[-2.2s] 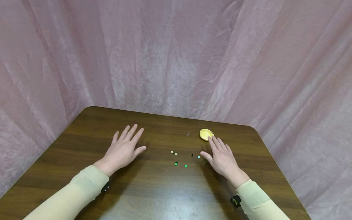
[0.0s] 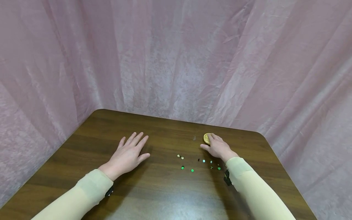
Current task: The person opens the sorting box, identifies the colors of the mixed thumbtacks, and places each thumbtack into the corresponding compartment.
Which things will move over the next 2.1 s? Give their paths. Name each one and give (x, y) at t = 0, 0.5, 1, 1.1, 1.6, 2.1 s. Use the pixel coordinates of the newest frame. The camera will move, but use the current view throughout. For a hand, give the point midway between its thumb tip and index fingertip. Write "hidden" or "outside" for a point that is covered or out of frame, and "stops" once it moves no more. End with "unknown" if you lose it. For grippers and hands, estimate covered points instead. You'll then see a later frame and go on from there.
round yellow sorting box with clear lid: (208, 139) (196, 139) (182, 143) (180, 144) (169, 150) (164, 161)
left hand: (147, 145) (149, 145) (151, 144) (151, 144) (155, 148) (159, 158)
right hand: (203, 139) (193, 140) (180, 143) (178, 144) (168, 151) (165, 159)

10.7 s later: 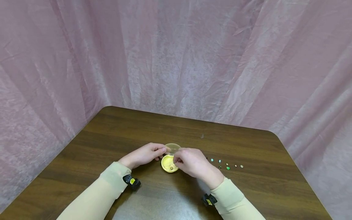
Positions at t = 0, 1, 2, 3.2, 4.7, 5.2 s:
dark thumbtack: hidden (190, 164) (192, 161) (183, 143) (176, 155) (174, 165)
right hand: (177, 163) (192, 163) (193, 159) (183, 146) (175, 156) (175, 165)

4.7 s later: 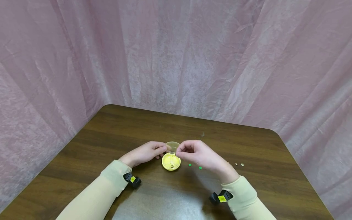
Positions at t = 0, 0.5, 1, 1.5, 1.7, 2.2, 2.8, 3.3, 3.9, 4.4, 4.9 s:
dark thumbtack: (176, 154) (175, 164) stops
dark thumbtack: hidden (207, 157) (207, 157) (207, 157) (207, 157) (207, 157) (207, 156) (206, 155) (207, 154) (198, 148) (189, 144)
right hand: (176, 155) (176, 164) (176, 164) (199, 150) (207, 150) (208, 155) (208, 154) (206, 153) (209, 154) (198, 149) (187, 145)

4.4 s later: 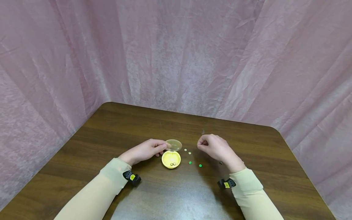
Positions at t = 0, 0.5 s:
dark thumbtack: (198, 146) (188, 142)
right hand: (198, 147) (187, 143)

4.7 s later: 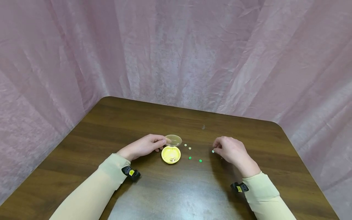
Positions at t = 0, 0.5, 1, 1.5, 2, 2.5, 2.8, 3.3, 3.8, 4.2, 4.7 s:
pale blue thumbtack: hidden (221, 152) (221, 152) (220, 151) (219, 149) (218, 151) (220, 150) (200, 142) (191, 147) (189, 149) (183, 147)

